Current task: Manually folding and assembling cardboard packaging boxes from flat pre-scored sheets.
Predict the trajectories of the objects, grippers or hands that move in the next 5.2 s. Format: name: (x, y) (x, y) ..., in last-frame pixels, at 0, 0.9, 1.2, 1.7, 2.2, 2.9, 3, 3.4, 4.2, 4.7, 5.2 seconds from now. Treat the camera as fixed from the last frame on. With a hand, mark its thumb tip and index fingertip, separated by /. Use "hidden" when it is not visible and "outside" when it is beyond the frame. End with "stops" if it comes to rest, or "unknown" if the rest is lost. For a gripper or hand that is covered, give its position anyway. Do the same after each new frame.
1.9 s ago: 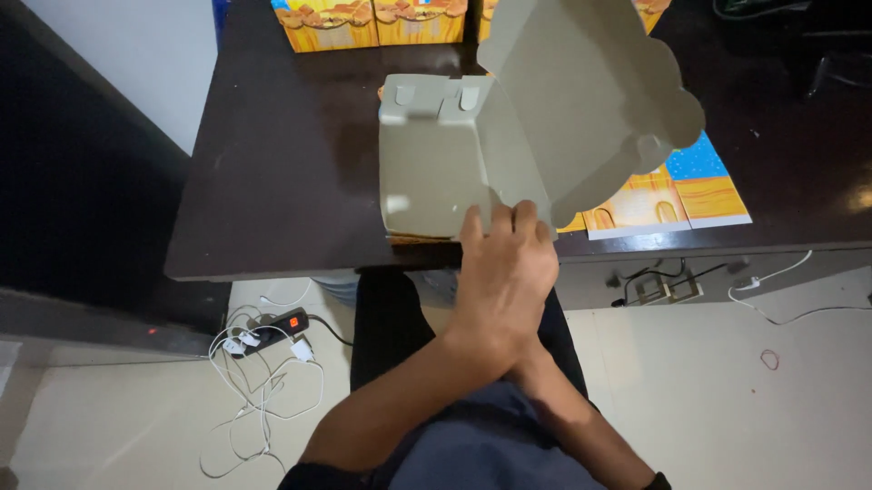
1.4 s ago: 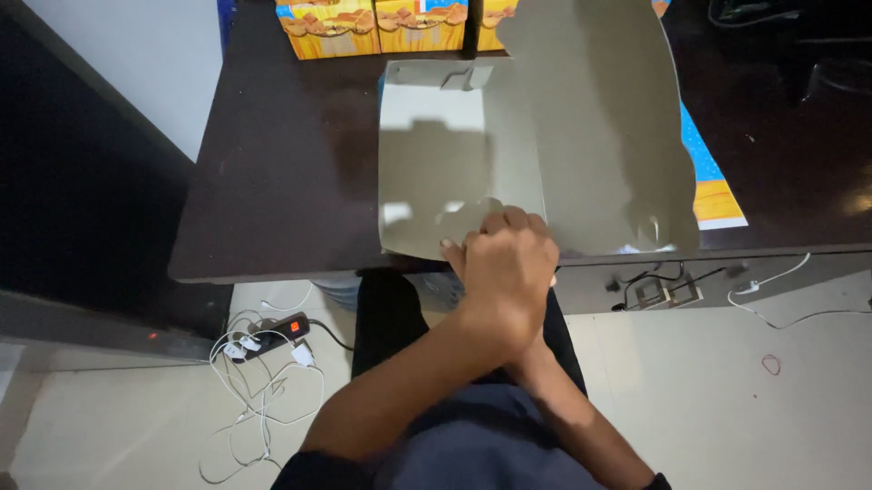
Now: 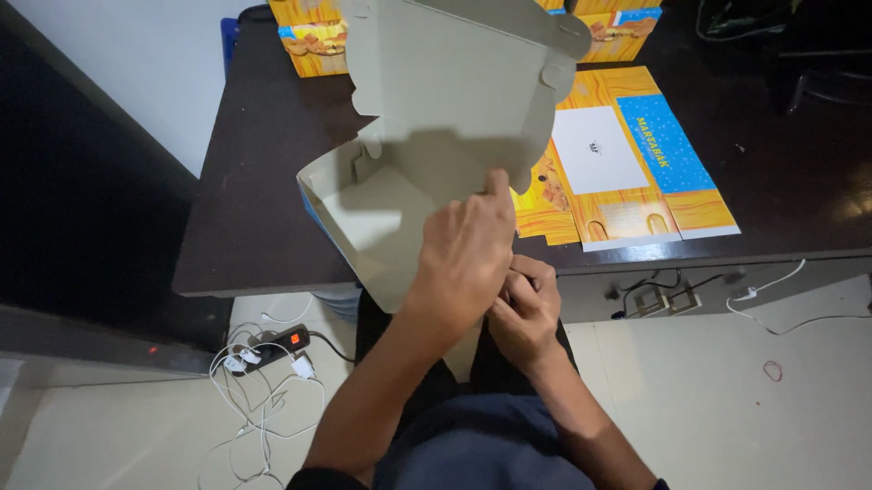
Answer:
yellow and blue martabak cardboard box: (429, 163) (440, 169) (445, 167) (443, 169) (442, 175) (432, 166) (433, 166) (451, 180) (456, 191) (460, 194) (468, 192)
left hand: (491, 226)/(493, 196) (496, 263)/(478, 259) (481, 252)/(473, 249) (467, 226)/(464, 219) (475, 268)/(484, 243) (462, 244)/(472, 209) (468, 242)/(470, 206) (455, 263)/(459, 252) (493, 282)/(521, 252) (503, 288)/(531, 257) (514, 279)/(523, 268)
right hand: (487, 284)/(481, 296) (467, 298)/(458, 307) (482, 292)/(469, 299) (482, 320)/(467, 302) (478, 306)/(469, 303) (491, 290)/(469, 287) (498, 287)/(475, 284) (489, 288)/(485, 292) (526, 285)/(535, 294) (547, 278)/(541, 285) (536, 280)/(535, 278)

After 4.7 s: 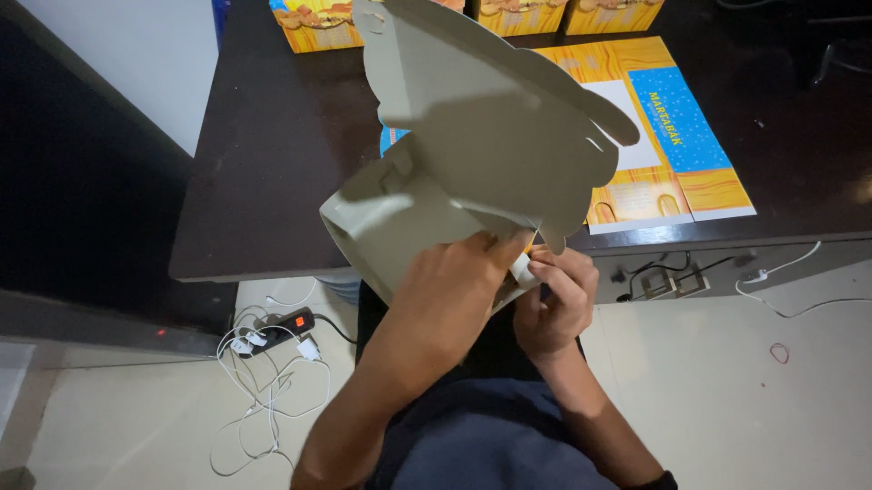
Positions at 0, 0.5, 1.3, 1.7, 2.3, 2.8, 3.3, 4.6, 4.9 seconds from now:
yellow and blue martabak cardboard box: (456, 177) (463, 175) (460, 183) (454, 181) (432, 170) (435, 174) (410, 166) (419, 146) (414, 132)
left hand: (501, 275)/(530, 242) (512, 266)/(521, 255) (519, 287)/(538, 262) (545, 305)/(530, 266) (490, 267)/(490, 255) (495, 283)/(501, 260) (445, 264)/(450, 251) (502, 245)/(447, 180) (488, 200)/(480, 170)
right hand: (547, 264)/(540, 272) (535, 267)/(533, 265) (539, 268)/(540, 267) (549, 281)/(540, 269) (511, 267)/(519, 255) (516, 268)/(520, 266) (473, 284)/(477, 277) (485, 283)/(493, 271) (499, 276)/(506, 278)

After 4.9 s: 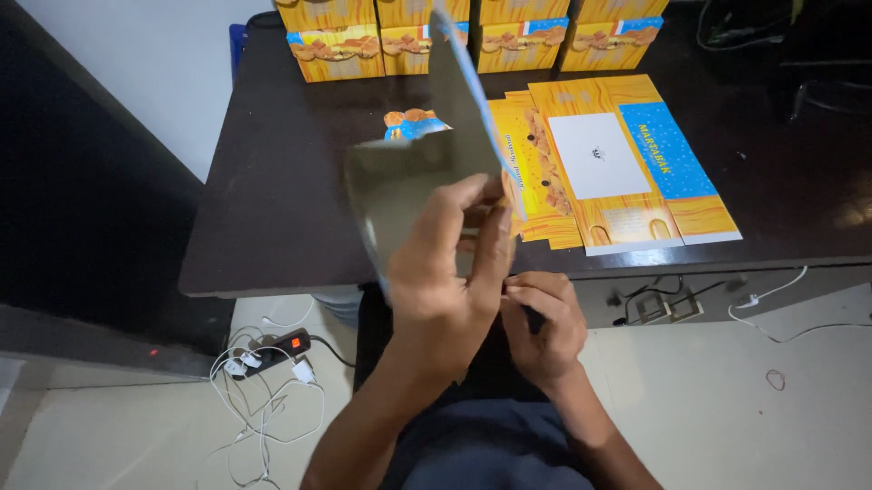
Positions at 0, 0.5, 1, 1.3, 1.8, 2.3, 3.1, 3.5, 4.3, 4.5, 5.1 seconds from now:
yellow and blue martabak cardboard box: (436, 157) (537, 181) (530, 186) (532, 189) (526, 190) (529, 186) (521, 186) (514, 188) (504, 193) stops
left hand: (509, 218)/(502, 191) (573, 274)/(561, 255) (565, 279)/(559, 271) (556, 277)/(542, 286) (552, 284)/(535, 287) (563, 255)/(547, 256) (560, 261)/(552, 264) (560, 262)/(552, 270) (561, 270)/(550, 287) stops
right hand: (509, 294)/(518, 294) (576, 289)/(602, 278) (616, 275)/(602, 280) (584, 273)/(588, 269) (583, 267)/(580, 281) (587, 261)/(591, 257) (579, 259)/(588, 261) (576, 261)/(587, 263) (581, 266)/(592, 272) stops

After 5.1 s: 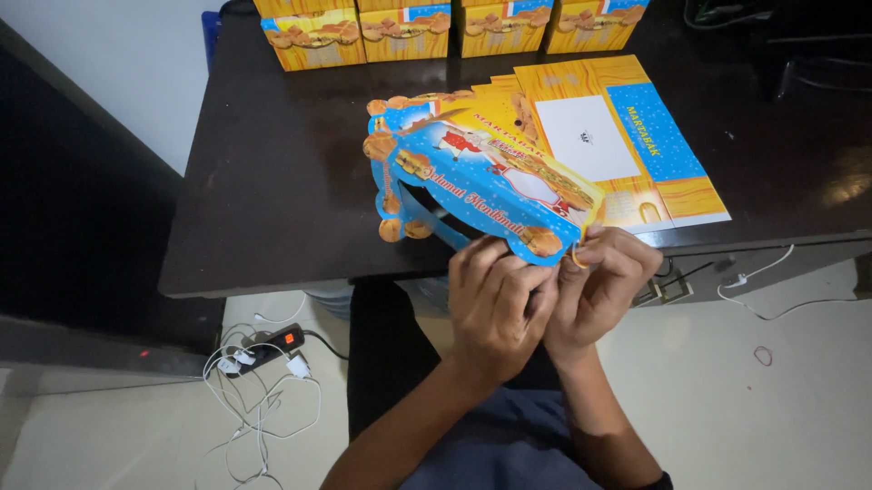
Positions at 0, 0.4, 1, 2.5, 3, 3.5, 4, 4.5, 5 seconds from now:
left hand: (550, 262)/(544, 276) (551, 265)/(543, 275) (543, 269)/(547, 266) (539, 272)/(519, 280) (530, 284)/(514, 286) (530, 290)/(524, 290) (553, 283)/(538, 269) (547, 271)/(534, 255) (554, 276)/(542, 259)
right hand: (578, 253)/(583, 257) (575, 256)/(579, 257) (578, 253)/(585, 255) (523, 286)/(548, 232) (533, 279)/(542, 240) (545, 287)/(560, 247) (559, 299)/(582, 245) (542, 297)/(577, 241) (545, 296)/(577, 242)

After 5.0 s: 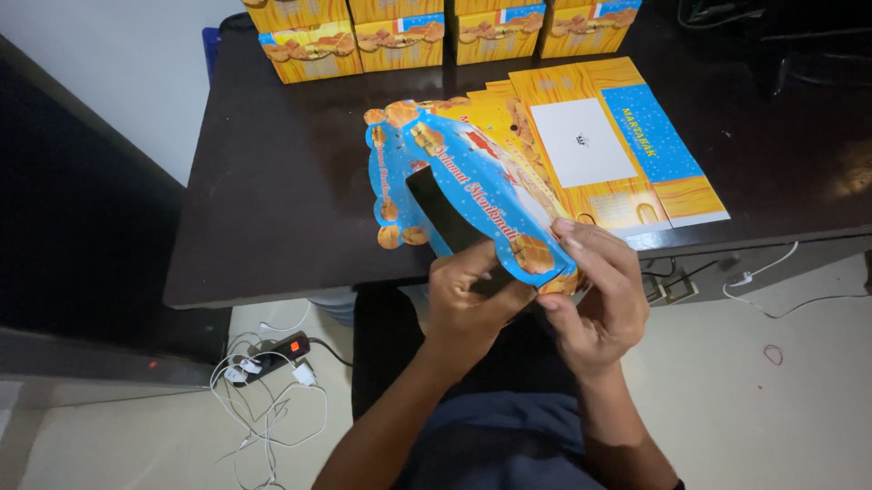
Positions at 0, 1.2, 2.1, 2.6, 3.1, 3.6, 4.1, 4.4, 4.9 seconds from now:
yellow and blue martabak cardboard box: (488, 200) (493, 241) (486, 196) (485, 194) (483, 194) (482, 192) (477, 184) stops
left hand: (546, 278)/(534, 262) (426, 287)/(463, 323) (456, 274)/(474, 272) (527, 296)/(532, 284) (500, 282)/(531, 306) (516, 288)/(519, 292) (512, 274)/(513, 288) (510, 276)/(529, 284) (508, 302)/(525, 319)
right hand: (537, 298)/(568, 243) (611, 233)/(612, 207) (634, 240)/(682, 217) (544, 298)/(538, 278) (554, 274)/(553, 280) (535, 276)/(539, 275) (518, 287)/(526, 251) (539, 272)/(538, 260) (573, 259)/(576, 256)

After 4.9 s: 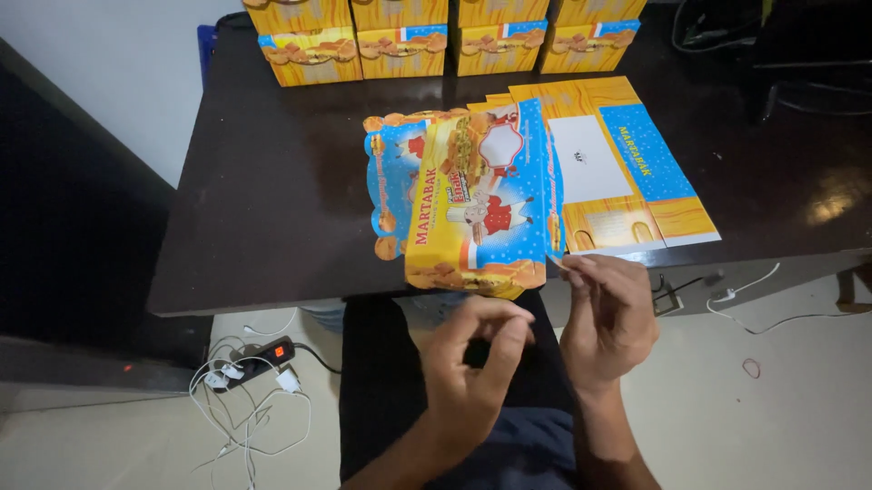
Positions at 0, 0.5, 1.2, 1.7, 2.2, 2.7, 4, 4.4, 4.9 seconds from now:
left hand: (515, 314)/(531, 331) (509, 312)/(528, 315) (516, 292)/(514, 259) (489, 283)/(477, 295) (498, 300)/(500, 286) (495, 286)/(486, 276) (512, 293)/(502, 276) (510, 297)/(496, 280) (498, 282)/(504, 271)
right hand: (579, 272)/(582, 269) (580, 274)/(609, 275) (570, 286)/(575, 294) (542, 287)/(542, 294) (519, 300)/(520, 301) (528, 293)/(526, 285) (525, 281)/(513, 283) (527, 280)/(515, 289) (524, 296)/(518, 291)

